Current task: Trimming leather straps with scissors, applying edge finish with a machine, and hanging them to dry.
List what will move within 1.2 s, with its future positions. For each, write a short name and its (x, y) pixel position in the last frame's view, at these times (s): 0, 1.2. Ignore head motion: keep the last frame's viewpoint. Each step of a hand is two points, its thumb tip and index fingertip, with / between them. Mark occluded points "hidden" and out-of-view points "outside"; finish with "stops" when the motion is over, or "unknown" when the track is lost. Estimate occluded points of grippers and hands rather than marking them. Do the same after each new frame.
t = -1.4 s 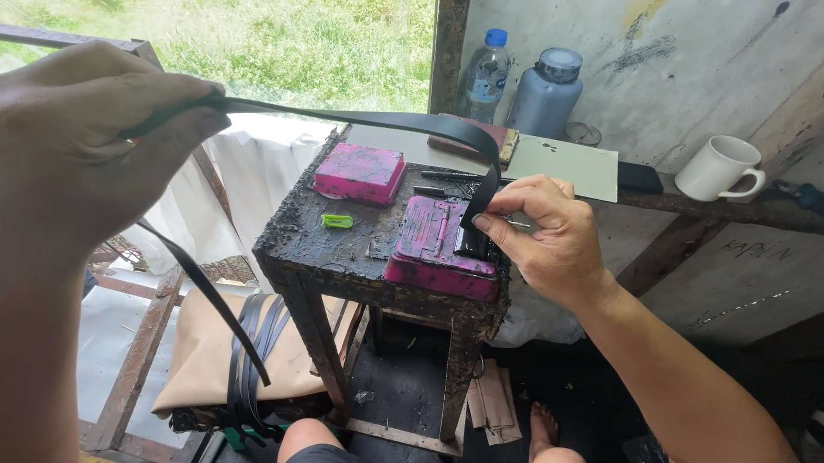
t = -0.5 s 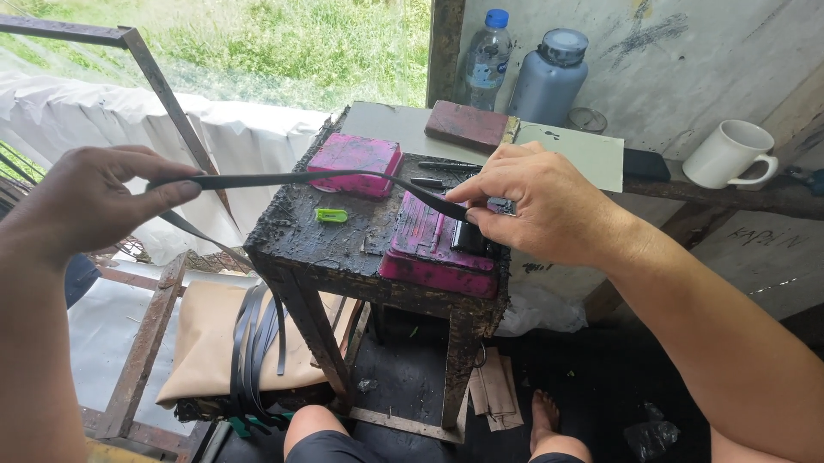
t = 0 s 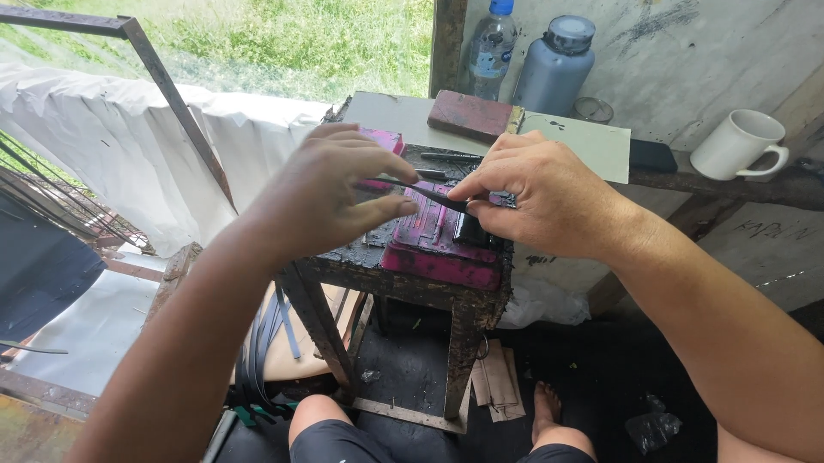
long black leather strap: (431, 195) (474, 210)
left hand: (412, 210)/(412, 187) (451, 214)/(454, 203)
right hand: (470, 207)/(451, 200) (538, 217)/(523, 217)

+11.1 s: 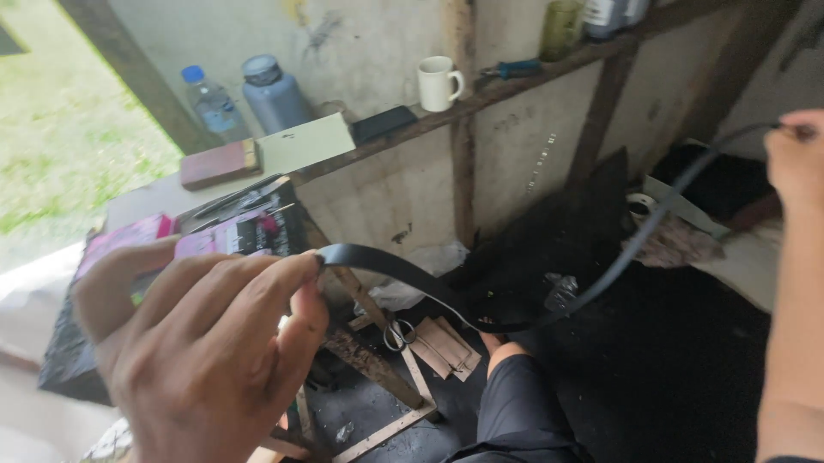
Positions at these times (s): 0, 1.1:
long black leather strap: (556, 315) (586, 230)
left hand: (300, 262)/(312, 277) (533, 111)/(538, 115)

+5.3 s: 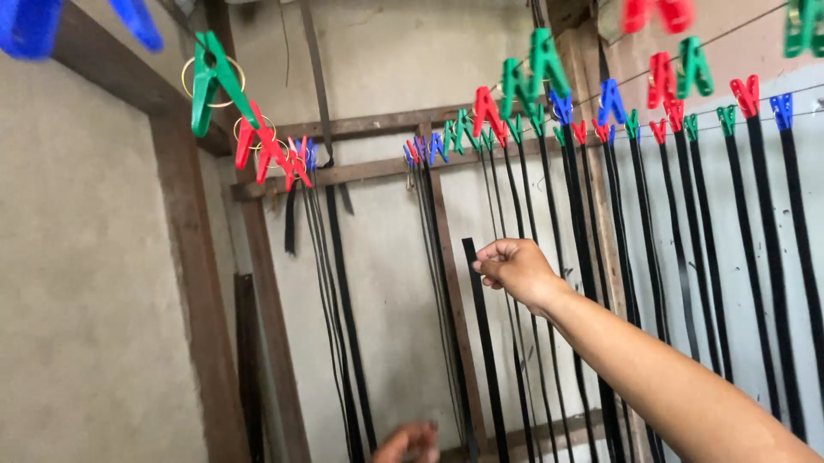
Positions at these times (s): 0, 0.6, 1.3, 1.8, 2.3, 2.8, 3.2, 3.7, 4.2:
long black leather strap: (489, 367) (495, 298) (501, 271) (502, 263) (510, 262) (511, 263) (506, 263) (504, 268) (494, 280)
blue plastic clothespin: (438, 147) (438, 147) (438, 147) (439, 147) (449, 142) (458, 143) (460, 144) (462, 145) (451, 141)
left hand: (446, 447)/(437, 427) (442, 203)/(428, 186) (472, 161)/(443, 138) (448, 159)/(445, 134) (444, 134)/(448, 133) (446, 132)/(449, 141) (445, 134)/(448, 144) (453, 135)/(456, 139) (429, 171)/(426, 136)
right hand: (480, 268)/(476, 261) (493, 217)/(489, 212) (493, 178)/(493, 177) (494, 169)/(494, 163) (500, 155)/(497, 151) (501, 154)/(500, 154) (493, 158)/(496, 161) (486, 166)/(490, 161) (473, 176)/(469, 163)

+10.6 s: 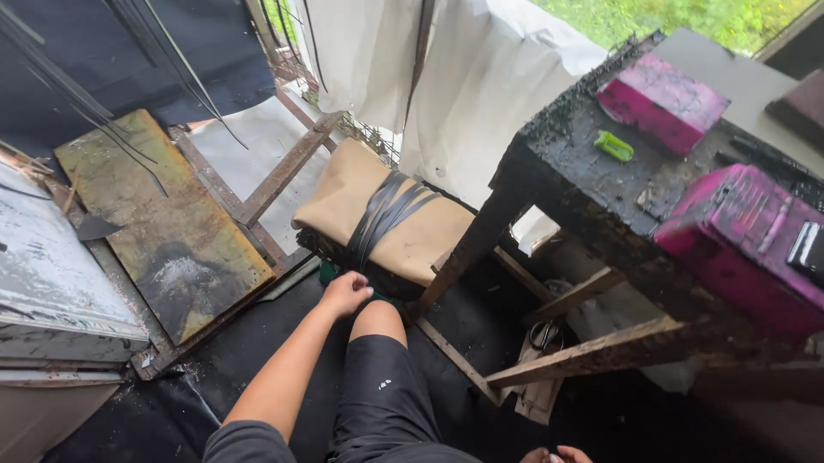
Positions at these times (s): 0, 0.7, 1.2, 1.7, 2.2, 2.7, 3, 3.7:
long black leather strap: hidden hidden (362, 227) (371, 238) (402, 285) (436, 317) (479, 351) (451, 326)
left hand: (371, 293)/(367, 286) (361, 243)/(352, 235) (353, 248)/(350, 241) (369, 245)/(372, 255) (396, 289)/(409, 285) (405, 259)/(413, 254) (393, 229)/(398, 222) (328, 208)/(339, 197)

